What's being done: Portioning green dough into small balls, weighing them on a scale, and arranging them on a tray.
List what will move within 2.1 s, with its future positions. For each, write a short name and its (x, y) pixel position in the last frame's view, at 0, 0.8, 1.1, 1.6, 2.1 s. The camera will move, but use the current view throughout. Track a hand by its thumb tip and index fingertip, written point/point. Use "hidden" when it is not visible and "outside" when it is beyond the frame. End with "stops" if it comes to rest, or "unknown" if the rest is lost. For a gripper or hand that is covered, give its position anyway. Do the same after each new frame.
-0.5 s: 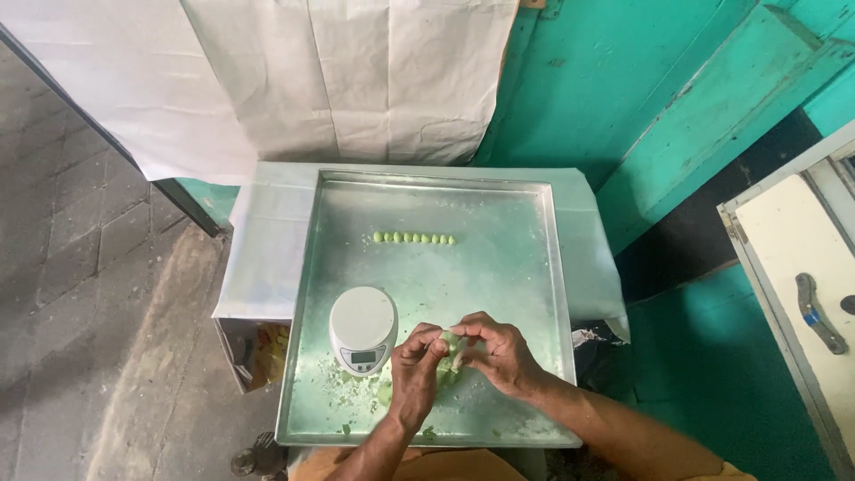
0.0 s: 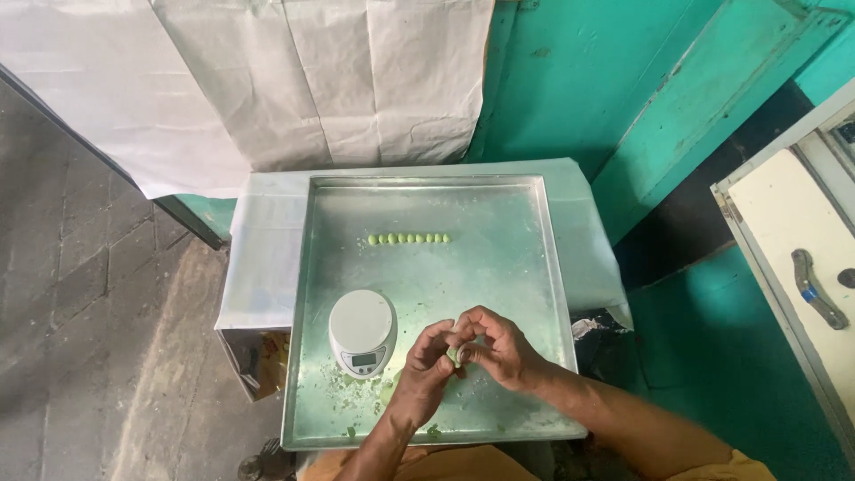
left hand: (448, 361)/(457, 333) (445, 346)/(448, 339) (433, 361)/(439, 358) (445, 352)/(453, 337) (440, 359)/(450, 355)
right hand: (458, 351)/(456, 335) (452, 337)/(452, 335) (444, 358)/(438, 348) (453, 342)/(456, 334) (462, 350)/(449, 351)

